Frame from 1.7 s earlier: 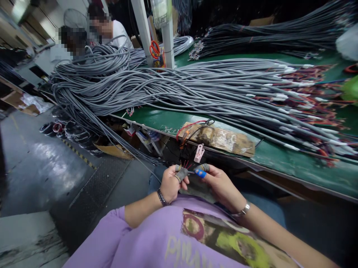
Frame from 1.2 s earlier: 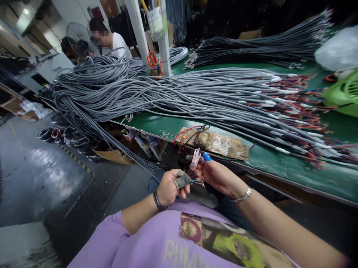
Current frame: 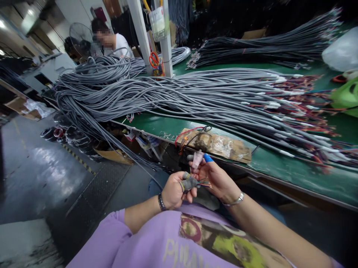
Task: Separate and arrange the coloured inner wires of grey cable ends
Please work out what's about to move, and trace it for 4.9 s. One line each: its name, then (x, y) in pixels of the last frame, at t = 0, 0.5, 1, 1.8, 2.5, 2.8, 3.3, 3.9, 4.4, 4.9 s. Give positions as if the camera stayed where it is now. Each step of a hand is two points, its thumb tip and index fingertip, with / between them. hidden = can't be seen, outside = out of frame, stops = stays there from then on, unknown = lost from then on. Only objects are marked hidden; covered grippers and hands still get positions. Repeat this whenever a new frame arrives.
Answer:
grey cable with coloured inner wires: (193, 180) (193, 176) (193, 176) (190, 175) (190, 178) (189, 175) (191, 175) (188, 174) (190, 175) (189, 180)
left hand: (197, 178)/(193, 184) (196, 174)/(193, 180) (199, 174)/(195, 181) (194, 174)/(190, 178) (193, 177)/(189, 182) (192, 174)/(188, 180) (195, 174)/(191, 180) (190, 173)/(187, 178) (194, 173)/(191, 179) (192, 178)/(188, 184)
right hand: (202, 154)/(193, 161) (202, 154)/(195, 162) (202, 152)/(194, 158) (201, 152)/(194, 158) (200, 155)/(195, 158) (202, 154)/(194, 159) (203, 152)/(194, 158) (201, 154)/(194, 158) (201, 151)/(194, 156) (203, 163)/(197, 174)

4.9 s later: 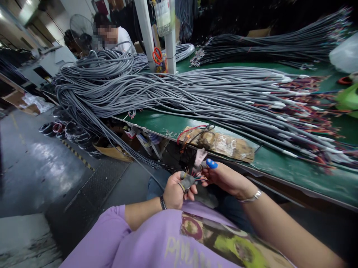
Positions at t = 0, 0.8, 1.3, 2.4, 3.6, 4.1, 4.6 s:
left hand: (194, 176)/(190, 181) (202, 183)/(197, 187) (203, 186)/(198, 189) (192, 174)/(188, 179) (189, 172)/(186, 178) (198, 171)/(194, 175) (198, 173)/(195, 177)
right hand: (206, 160)/(200, 172) (200, 172)/(203, 180) (192, 180)/(197, 181) (191, 174)/(193, 175) (206, 159)/(205, 167) (205, 150)/(195, 159) (208, 148)/(198, 158)

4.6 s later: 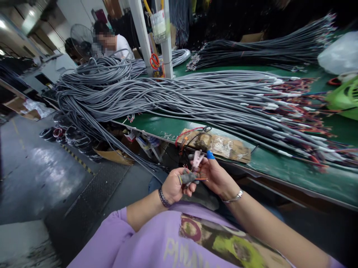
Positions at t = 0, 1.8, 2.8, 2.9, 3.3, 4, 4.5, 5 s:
grey cable with coloured inner wires: (191, 174) (190, 172) (191, 178) (191, 178) (190, 173) (190, 173) (190, 176) (182, 172)
left hand: (196, 175)/(193, 179) (193, 169)/(191, 176) (201, 181)/(196, 187) (202, 182)/(196, 187) (195, 173)/(193, 179) (195, 172)/(193, 179) (197, 178)/(195, 185) (187, 173)/(185, 178)

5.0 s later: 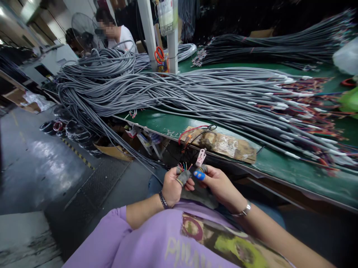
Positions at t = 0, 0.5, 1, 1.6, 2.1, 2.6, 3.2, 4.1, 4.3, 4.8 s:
grey cable with coloured inner wires: (185, 170) (188, 172) (187, 171) (188, 172) (191, 168) (193, 169) (193, 172) (194, 171) (192, 173) (192, 169)
left hand: (190, 171)/(188, 177) (192, 173)/(190, 179) (191, 172)/(190, 179) (192, 173)/(189, 178) (196, 169)/(193, 175) (198, 169)/(194, 176) (198, 173)/(195, 180) (198, 173)/(195, 179) (196, 176)/(193, 179) (197, 169)/(194, 175)
right hand: (195, 173)/(199, 177) (193, 172)/(193, 173) (197, 171)/(196, 173) (205, 161)/(206, 167) (207, 153)/(201, 164) (208, 150)/(193, 158) (208, 152)/(199, 159) (210, 149)/(198, 157) (205, 152)/(198, 156) (209, 153)/(195, 158)

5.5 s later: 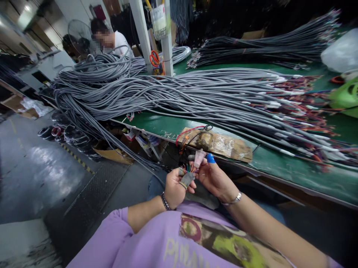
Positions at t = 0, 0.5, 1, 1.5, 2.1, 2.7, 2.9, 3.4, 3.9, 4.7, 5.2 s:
left hand: (193, 172)/(191, 178) (204, 185)/(196, 186) (194, 172)/(192, 176) (195, 169)/(193, 173) (196, 172)/(194, 177) (193, 177)/(189, 181) (196, 181)/(195, 179) (193, 180)/(194, 176) (192, 178)/(195, 173) (187, 175)/(193, 171) (189, 180)/(196, 174)
right hand: (208, 153)/(194, 160) (191, 177)/(193, 180) (205, 155)/(197, 162) (204, 149)/(194, 156) (204, 150)/(196, 155) (198, 175)/(198, 177) (197, 173)/(199, 178) (203, 155)/(197, 164) (204, 154)/(199, 166) (204, 151)/(195, 156) (204, 151)/(195, 157)

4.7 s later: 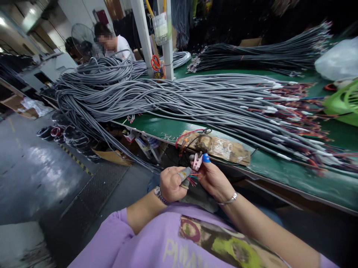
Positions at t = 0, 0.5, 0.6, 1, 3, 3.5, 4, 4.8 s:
grey cable with coloured inner wires: (191, 176) (193, 177) (192, 178) (177, 171) hidden hidden hidden hidden
pair of grey cables: hidden hidden hidden hidden hidden hidden (159, 117) (168, 56)
left hand: (187, 178)/(192, 173) (189, 182)/(195, 177) (187, 182)/(194, 176) (180, 172)/(178, 170) (152, 117)/(152, 106) (148, 105)/(145, 91) (145, 125)/(147, 122) (143, 78)/(139, 80)
right hand: (203, 153)/(194, 158) (203, 153)/(194, 159) (206, 154)/(196, 161) (206, 159)/(202, 167) (247, 148)/(241, 150) unknown

